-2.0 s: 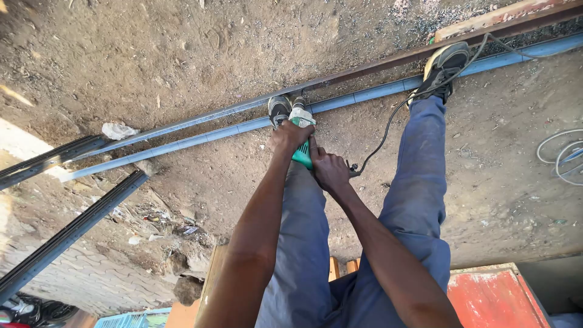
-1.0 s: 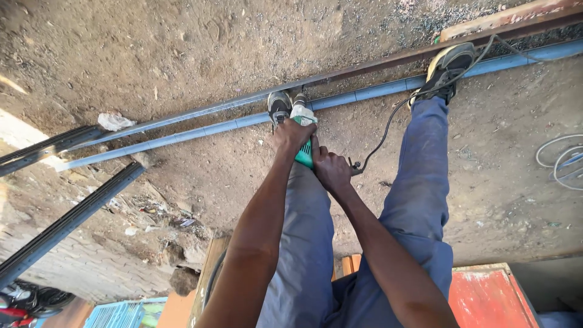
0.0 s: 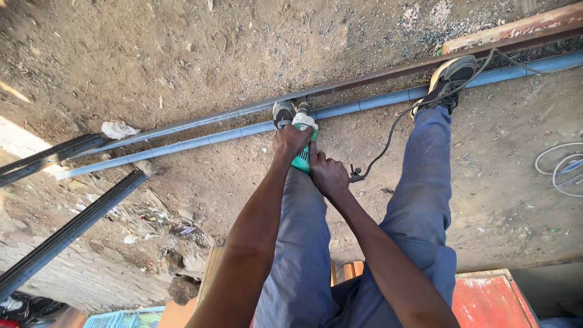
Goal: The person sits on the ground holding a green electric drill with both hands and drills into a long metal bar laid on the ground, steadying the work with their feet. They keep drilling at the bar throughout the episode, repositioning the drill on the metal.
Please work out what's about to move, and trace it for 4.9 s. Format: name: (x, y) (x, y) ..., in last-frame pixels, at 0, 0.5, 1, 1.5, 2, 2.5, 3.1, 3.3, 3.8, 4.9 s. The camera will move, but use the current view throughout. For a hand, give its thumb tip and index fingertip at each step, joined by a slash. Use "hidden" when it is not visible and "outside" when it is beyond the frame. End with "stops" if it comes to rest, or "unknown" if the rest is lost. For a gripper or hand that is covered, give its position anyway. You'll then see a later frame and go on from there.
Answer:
left hand: (316, 131)/(297, 134) (300, 138)/(303, 134) (301, 141)/(305, 137) stops
right hand: (318, 167)/(313, 142) (318, 165)/(315, 152) (321, 165)/(314, 143) (323, 166)/(315, 143) (321, 165)/(314, 142) (326, 169)/(316, 142) (329, 167)/(321, 149) (330, 166)/(322, 150) (324, 170)/(318, 144) (320, 170)/(316, 143)

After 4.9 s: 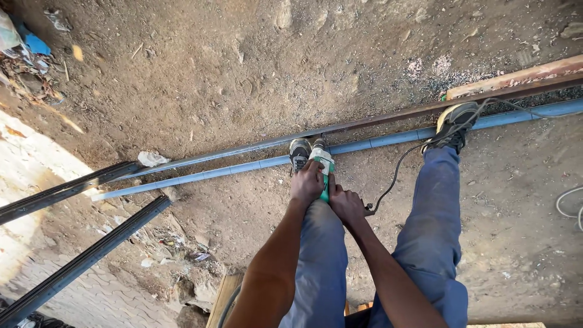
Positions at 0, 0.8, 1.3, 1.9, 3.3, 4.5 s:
right hand: (334, 199)/(331, 174) (335, 199)/(334, 174) (333, 198)/(331, 174) (333, 196)/(331, 170) (336, 196)/(333, 172) (338, 203)/(338, 197)

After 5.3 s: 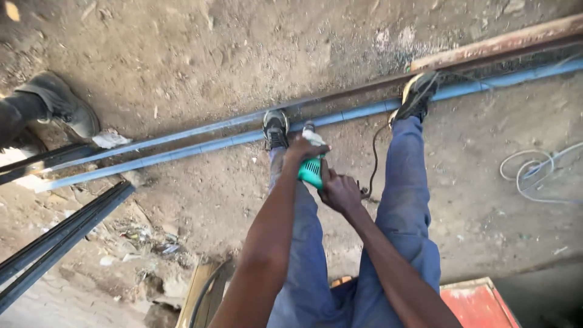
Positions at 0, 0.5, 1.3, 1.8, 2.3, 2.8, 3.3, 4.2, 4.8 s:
green electric drill: (312, 159) (343, 141) (353, 134) (354, 133) (351, 132) (352, 129) (346, 130) (344, 139) (344, 128)
left hand: (329, 149)/(306, 140) (361, 135)/(329, 117) (368, 129)/(338, 116) (369, 127)/(339, 116) (367, 125)/(338, 116) (369, 122)/(338, 114) (358, 126)/(331, 116) (239, 72)/(228, 65) (361, 125)/(337, 112)
right hand: (323, 193)/(323, 173) (348, 173)/(354, 145) (364, 161)/(365, 140) (364, 161)/(365, 140) (359, 162)/(361, 143) (365, 156)/(363, 137) (363, 152)/(363, 131) (199, 45)/(197, 42) (352, 160)/(353, 136)

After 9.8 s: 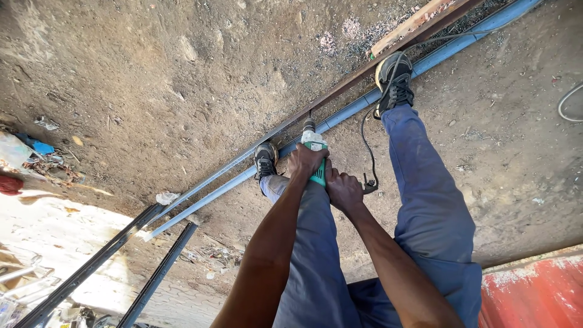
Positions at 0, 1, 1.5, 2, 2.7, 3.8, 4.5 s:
green electric drill: (315, 156) (313, 159) (324, 173) (333, 152) (337, 147) (338, 144) (341, 143)
left hand: (327, 155)/(304, 151) (325, 154)/(301, 154) (342, 171)/(311, 160) (348, 150)/(318, 141) (352, 143)/(321, 135) (354, 141)/(324, 134) (358, 140)/(326, 131)
right hand: (329, 185)/(331, 176) (328, 180)/(326, 164) (334, 207)/(338, 188) (345, 185)/(347, 160) (353, 177)/(351, 153) (350, 174)/(350, 153) (354, 176)/(355, 159)

